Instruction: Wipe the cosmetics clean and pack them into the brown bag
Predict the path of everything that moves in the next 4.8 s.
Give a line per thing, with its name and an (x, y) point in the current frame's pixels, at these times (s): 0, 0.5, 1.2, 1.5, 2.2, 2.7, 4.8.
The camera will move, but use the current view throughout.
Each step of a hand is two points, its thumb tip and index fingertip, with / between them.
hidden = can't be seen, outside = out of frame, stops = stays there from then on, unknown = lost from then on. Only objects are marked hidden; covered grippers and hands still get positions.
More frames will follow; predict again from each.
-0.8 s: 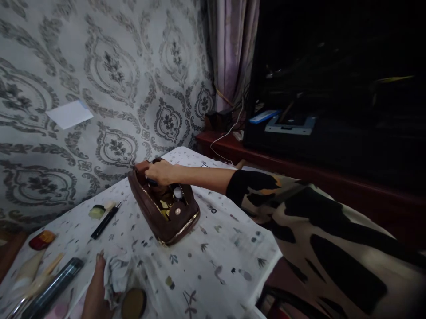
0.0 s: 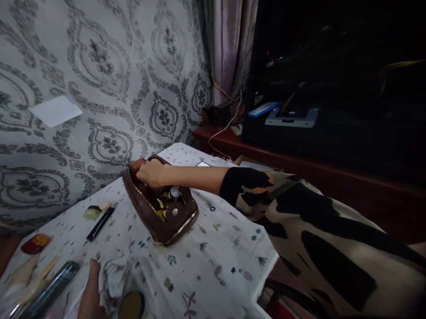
crumpled white wipe: (113, 278) (115, 277) (111, 281) (110, 285) (114, 279) (118, 273) (61, 269)
red and gold cosmetic jar: (35, 244) (35, 244) (35, 244) (35, 244) (35, 244) (35, 244) (68, 246)
left hand: (101, 256)/(110, 253) (102, 254)/(114, 255) (99, 253)/(113, 269) (103, 252)/(115, 270) (108, 256)/(120, 272) (120, 257)/(125, 264) (80, 260)/(74, 242)
right hand: (148, 180)/(145, 180) (149, 180)/(148, 180) (96, 302)/(118, 289) (103, 265)/(127, 272) (111, 254)/(129, 263) (117, 251)/(122, 254) (111, 273)/(113, 237)

